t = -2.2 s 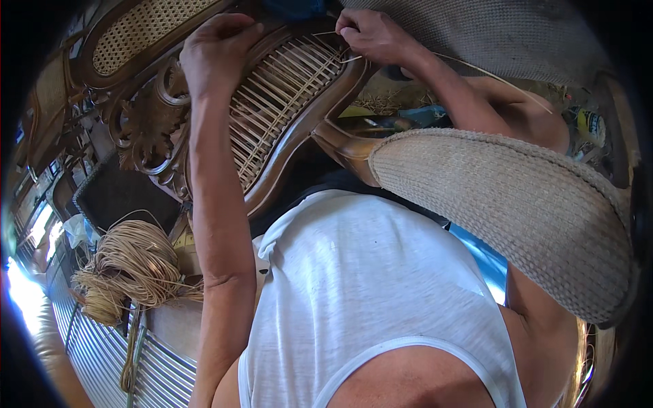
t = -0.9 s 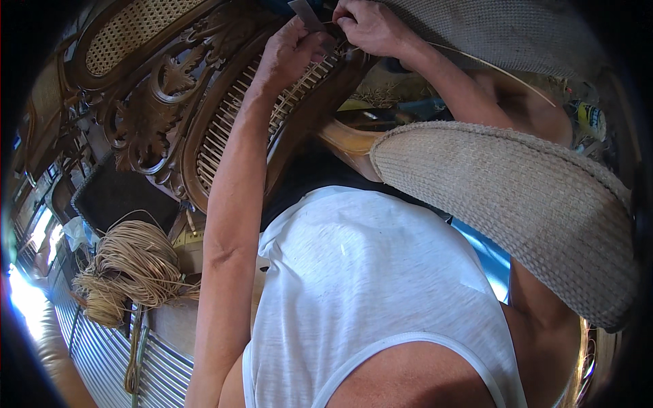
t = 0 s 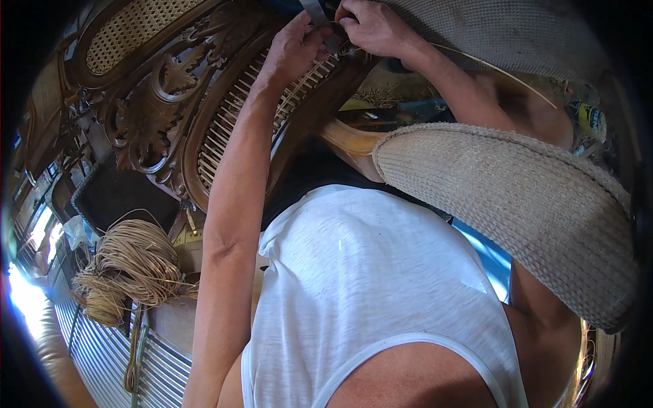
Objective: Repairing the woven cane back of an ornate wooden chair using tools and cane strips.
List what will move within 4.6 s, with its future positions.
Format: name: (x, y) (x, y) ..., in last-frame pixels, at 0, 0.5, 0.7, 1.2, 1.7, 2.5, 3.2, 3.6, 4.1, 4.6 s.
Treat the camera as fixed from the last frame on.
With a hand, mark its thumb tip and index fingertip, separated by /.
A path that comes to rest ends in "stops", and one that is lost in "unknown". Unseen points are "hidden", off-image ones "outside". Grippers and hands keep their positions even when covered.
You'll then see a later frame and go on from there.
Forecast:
flat metal blade tool: (315, 13) (319, 13) (318, 13) (317, 15) (291, 22) (294, 22) (317, 12) (316, 10) (333, 5) (284, 48)
long thin cane strip: (439, 46) (442, 47) (441, 46) (441, 47) (438, 44) (433, 44) (431, 42) (430, 42) (426, 42) (414, 42)
left hand: (327, 33)/(331, 14) (330, 32)/(333, 21) (330, 31)/(333, 19) (332, 37)/(333, 23) (317, 35)/(308, 31) (323, 34)/(309, 32) (333, 38)/(316, 29) (332, 31)/(315, 25) (330, 35)/(322, 25) (310, 47)/(307, 45)
right hand: (349, 18)/(348, 18) (352, 19)/(350, 18) (352, 19)/(350, 19) (350, 20)/(348, 20) (349, 24)/(351, 23) (348, 25)/(352, 23) (346, 35)/(346, 30) (348, 25)/(355, 29) (347, 32)/(353, 34) (339, 42)/(341, 38)

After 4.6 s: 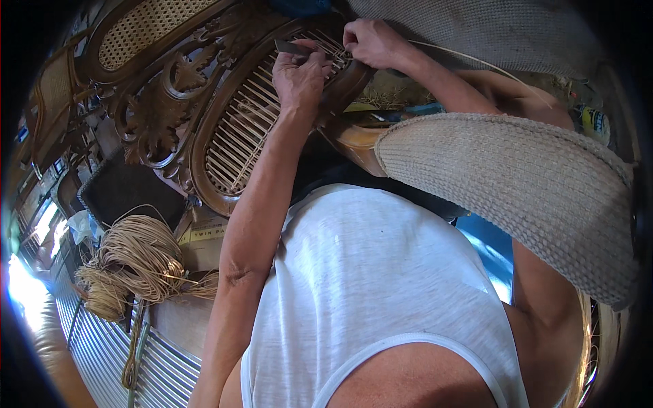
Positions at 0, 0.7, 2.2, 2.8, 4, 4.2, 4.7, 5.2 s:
flat metal blade tool: (293, 48) (331, 81) hidden hidden (308, 62) (311, 64) hidden hidden
long thin cane strip: (420, 43) (427, 45) (411, 23) (410, 11) (429, 4) (425, 4) (413, 8) (413, 9)
left hand: (318, 47)/(315, 45) (333, 80)/(341, 66) (314, 86)/(292, 93) (276, 145)/(256, 161) (297, 65)/(291, 65) (301, 67)/(295, 66) (316, 53)/(319, 51) (324, 51)/(317, 54)
right hand: (347, 43)/(349, 39) (355, 41)/(357, 39) (350, 45)/(337, 42) (351, 37)/(332, 34) outside (331, 1)/(333, 4) (358, 36)/(364, 32) (362, 38)/(364, 34)

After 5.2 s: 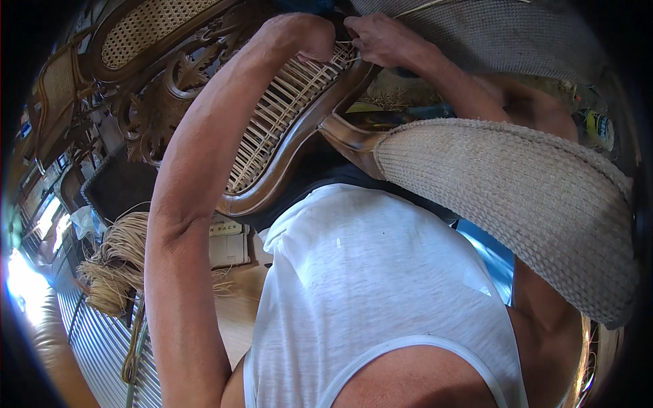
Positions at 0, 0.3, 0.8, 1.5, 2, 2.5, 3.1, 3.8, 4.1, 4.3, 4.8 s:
long thin cane strip: (410, 11) (409, 10) (406, 9) (404, 10) (403, 9) (409, 8) (404, 10) (395, 15) stops
left hand: (322, 54)/(315, 57) (315, 55)/(312, 53) (325, 45)/(319, 39) (334, 46)/(322, 43) (335, 48)/(331, 44) (319, 62)/(312, 65) (327, 69)/(316, 70) (324, 58)/(310, 76) (329, 63)/(321, 70) (315, 72)/(299, 76) (267, 135)/(249, 153)
right hand: (359, 40)/(361, 36) (357, 40)/(357, 36) (357, 39)/(352, 33) (358, 50)/(359, 35) (356, 42)/(350, 34) (356, 44)/(356, 37) (357, 53)/(356, 49) (339, 62)/(348, 55) (349, 57)/(349, 49) (347, 52)/(337, 48) (353, 56)/(341, 56)

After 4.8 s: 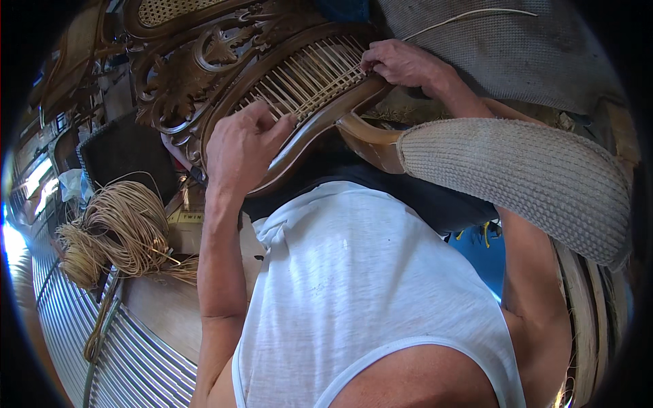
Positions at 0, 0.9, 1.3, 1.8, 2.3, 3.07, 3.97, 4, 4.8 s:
long thin cane strip: (418, 34) (438, 25) (439, 23) (426, 28) (425, 29) (425, 29) (419, 32) (421, 32) (413, 35)
left hand: (289, 118)/(265, 134) (315, 67)/(310, 67) (321, 71)/(315, 71) (340, 59)/(338, 61) (336, 60)/(339, 59) (337, 70)/(324, 73) (340, 82)/(332, 81) (344, 79)/(335, 79) (290, 107)/(274, 112)
right hand: (376, 67)/(365, 65) (363, 39)/(362, 41) (370, 30)/(369, 30) (373, 54)/(371, 51) (371, 57)/(368, 52) (370, 62)/(370, 57) (369, 67)/(370, 63) (370, 68)/(371, 65) (369, 70)/(365, 65)

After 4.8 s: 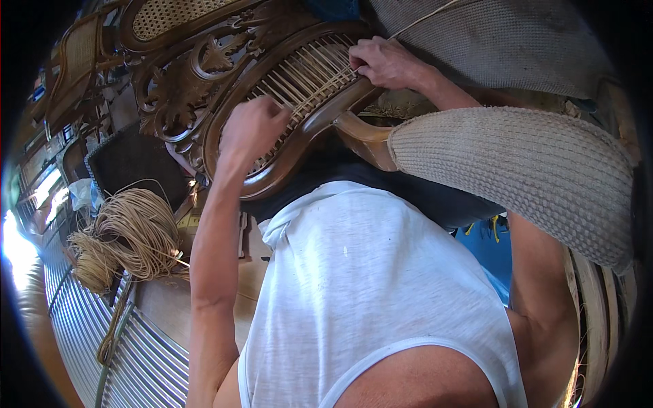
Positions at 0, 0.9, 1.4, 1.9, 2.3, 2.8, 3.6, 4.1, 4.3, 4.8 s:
long thin cane strip: (406, 29) (412, 16) (407, 18) stops
left hand: (288, 109)/(272, 115) (312, 72)/(309, 72) (326, 68)/(325, 69) (332, 64)/(325, 70) (329, 64)/(331, 65) (334, 66)/(339, 64) (335, 65)/(337, 63) (332, 67)/(338, 63) (332, 63)/(335, 60) (343, 61)/(342, 56)
right hand: (364, 67)/(360, 62) (358, 50)/(358, 49) (362, 60)/(366, 58) (360, 59)/(365, 58) (360, 59)/(365, 57) stops

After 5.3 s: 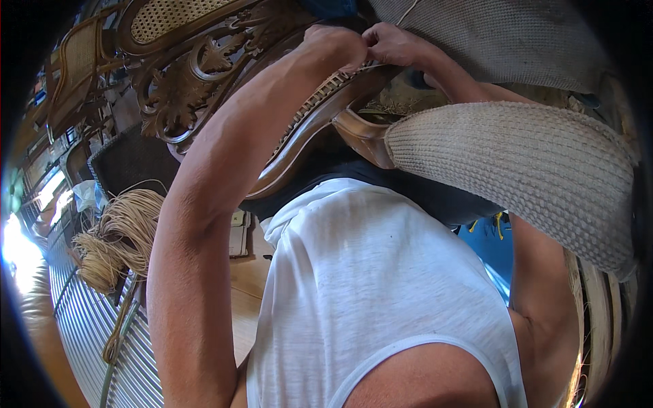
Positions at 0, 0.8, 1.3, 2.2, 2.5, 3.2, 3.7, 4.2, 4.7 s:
long thin cane strip: (405, 15) (402, 20) (398, 27) (397, 25) (401, 22) (405, 17) (400, 16) stops
left hand: (333, 66)/(332, 65) (334, 78)/(324, 77) (331, 78)/(322, 79) (265, 126)/(250, 139) (259, 120)/(243, 138) (315, 75)/(318, 70) (320, 65)/(315, 69) (328, 70)/(324, 66) (323, 65)/(322, 61)
right hand: (356, 57)/(360, 54) (361, 62)/(364, 61) (354, 68)/(357, 65) (353, 64)/(351, 62) (345, 66)/(345, 61) (359, 53)/(359, 51) (356, 47)/(356, 45) stops

